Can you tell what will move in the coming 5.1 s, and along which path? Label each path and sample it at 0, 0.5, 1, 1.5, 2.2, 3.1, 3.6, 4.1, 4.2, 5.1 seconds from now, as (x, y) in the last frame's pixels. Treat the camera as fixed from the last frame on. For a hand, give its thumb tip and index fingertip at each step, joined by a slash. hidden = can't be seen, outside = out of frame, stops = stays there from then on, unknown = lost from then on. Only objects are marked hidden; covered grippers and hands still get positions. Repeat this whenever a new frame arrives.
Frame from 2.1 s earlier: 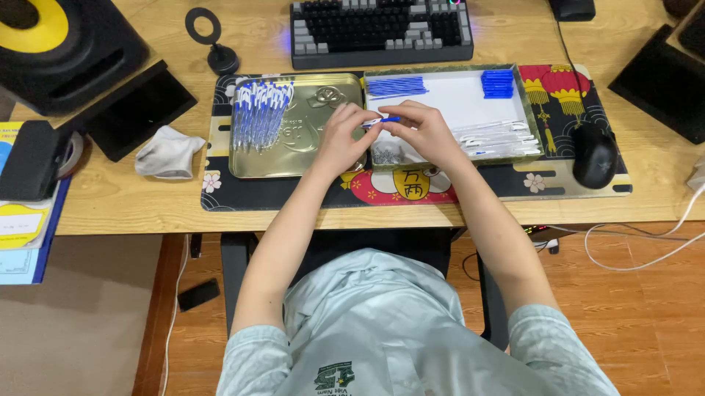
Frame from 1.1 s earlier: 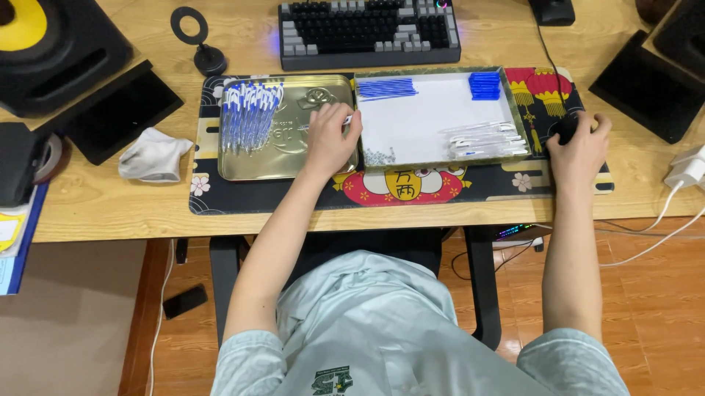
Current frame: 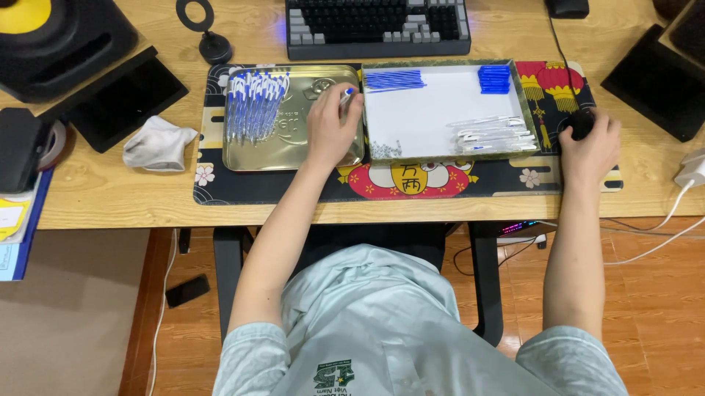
blue and white retractable pen: (345, 100) (350, 105) (352, 94) (338, 87) (350, 100) (357, 98) (361, 97) (354, 96) (353, 103) (349, 92)
left hand: (359, 98)/(356, 92) (364, 102)/(359, 107) (356, 100)/(356, 75) (343, 96)/(337, 73) (353, 102)/(357, 89) (337, 118)/(370, 89) (356, 106)/(362, 76) (361, 102)/(356, 89) (365, 105)/(355, 92) (352, 97)/(351, 84)

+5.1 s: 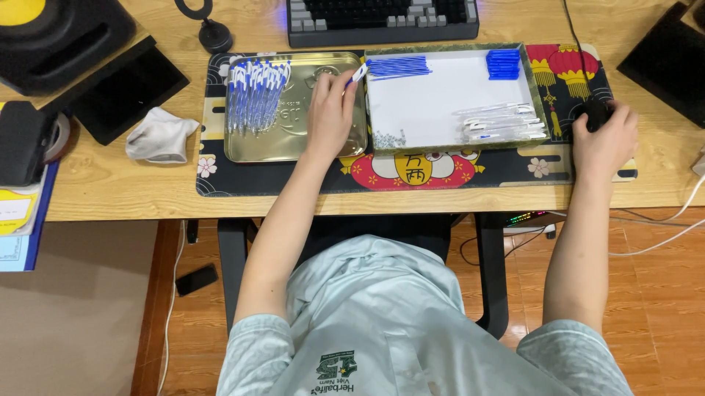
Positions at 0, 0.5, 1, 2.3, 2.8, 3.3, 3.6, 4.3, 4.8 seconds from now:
blue and white retractable pen: (351, 80) (308, 77) (288, 79) hidden hidden hidden hidden hidden hidden
left hand: (354, 86)/(353, 73) (314, 78)/(306, 66) (293, 88)/(276, 78) (278, 75)/(236, 71) (309, 78)/(274, 53) (316, 95)/(290, 67) (268, 131)/(263, 143) (282, 131)/(276, 139) (295, 132)/(289, 140)

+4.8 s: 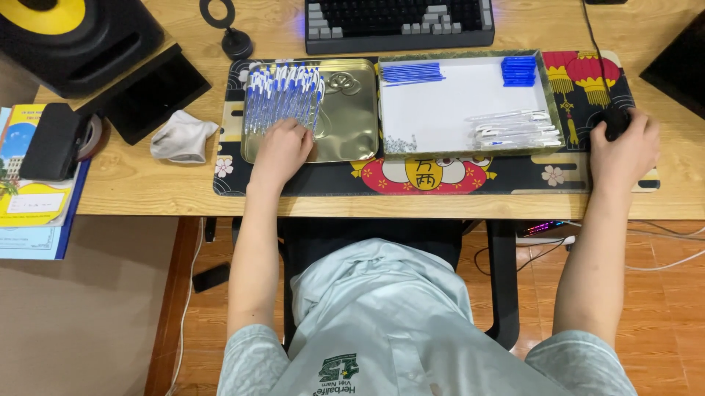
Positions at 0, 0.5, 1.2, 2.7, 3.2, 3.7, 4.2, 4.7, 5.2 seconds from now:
black computer mouse: (615, 125) (612, 126) (617, 119) (612, 142) stops
clear pen barrel with white clip: hidden hidden hidden (500, 127) (497, 101) (389, 100) (378, 96) (381, 105) (381, 106)
left hand: (308, 134)/(303, 142) (320, 140)/(308, 146) (338, 127)/(326, 138) (365, 124)/(365, 128) (375, 125)/(374, 131) (386, 110)/(392, 89) (376, 112)/(383, 86) (378, 116)/(386, 96) (377, 119)/(387, 95)
right hand: (603, 126)/(629, 114) (602, 125)/(627, 114) (606, 107)/(634, 99) (493, 133)/(491, 127) (490, 110)/(486, 97) (402, 121)/(402, 91) (410, 147)/(408, 142) (410, 143)/(409, 139) (420, 147)/(416, 143)

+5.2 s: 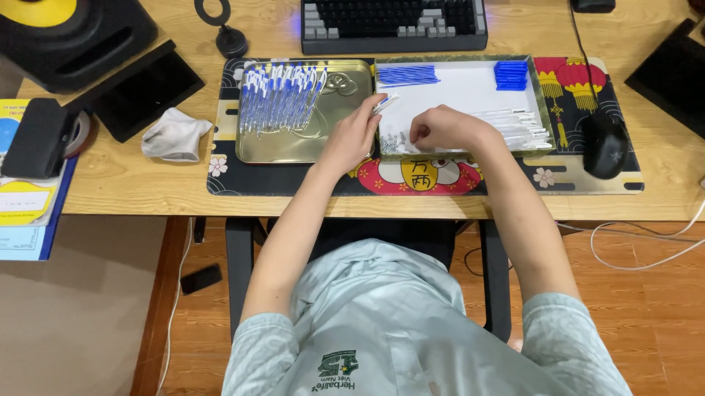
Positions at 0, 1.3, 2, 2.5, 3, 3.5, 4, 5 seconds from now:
black computer mouse: (605, 145) (605, 145) (605, 145) (605, 145) (595, 136) (586, 148) (587, 150) (588, 157)
left hand: (377, 119)/(387, 96) (378, 118)/(384, 107) (376, 115)/(381, 103) (374, 114)/(380, 97) (379, 115)/(383, 101) (378, 117)/(382, 102) (378, 117)/(382, 101) (372, 110)/(372, 99)
right hand: (419, 148)/(414, 144) (405, 102)/(401, 94) (396, 100)/(394, 92) (500, 89)/(492, 83) (586, 143)/(612, 118) (579, 154)/(598, 133) (578, 155)/(597, 134) (410, 86)/(414, 83)

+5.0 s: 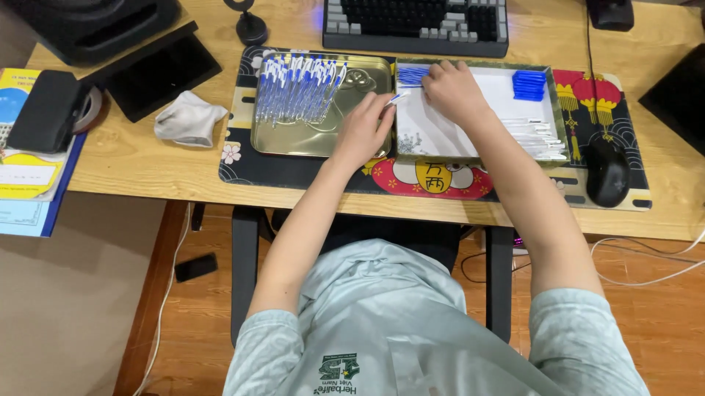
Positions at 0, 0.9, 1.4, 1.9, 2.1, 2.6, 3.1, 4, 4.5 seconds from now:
thin blue ink refill: hidden (410, 98) (419, 102) (433, 91) (447, 78) (449, 79) (436, 87) hidden hidden
right hand: (428, 88)/(433, 86) (418, 99)/(415, 99) (425, 100)/(420, 100) (431, 91)/(425, 96) (461, 69)/(453, 72) (461, 73)/(452, 74) (444, 80)/(434, 83) (519, 96)/(530, 91) (496, 84)/(490, 77)

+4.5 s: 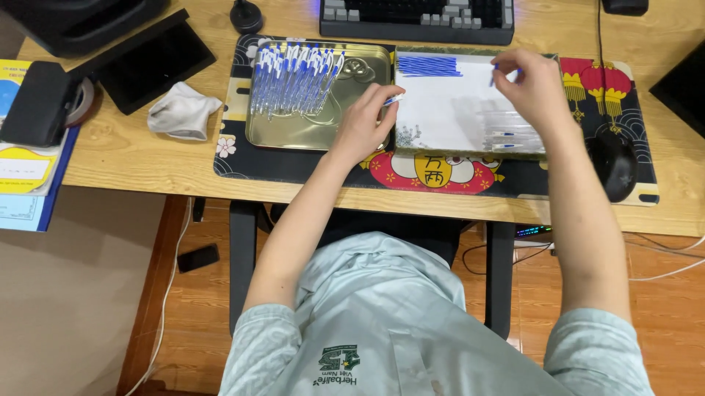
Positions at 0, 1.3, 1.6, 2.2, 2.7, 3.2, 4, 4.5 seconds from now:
black computer mouse: (615, 166) (615, 166) (615, 166) (615, 166) (615, 166) (615, 166) (617, 149) (605, 154)
short blue pen plunger: (493, 75) (424, 80) (412, 101) (420, 97) (417, 97) (405, 100) hidden hidden
left hand: (396, 106)/(401, 92) (398, 103)/(403, 94) (403, 106)/(407, 95) (404, 107)/(405, 98) (403, 106)/(405, 99) (403, 107)/(405, 97) (374, 103)/(400, 73) (373, 102)/(397, 73)
right hand: (498, 74)/(493, 66) (442, 75)/(435, 71) (409, 107)/(408, 100) (412, 100)/(413, 96) (405, 99)/(404, 95) (410, 98)/(409, 94) (612, 137)/(631, 126) (597, 148)/(607, 133)

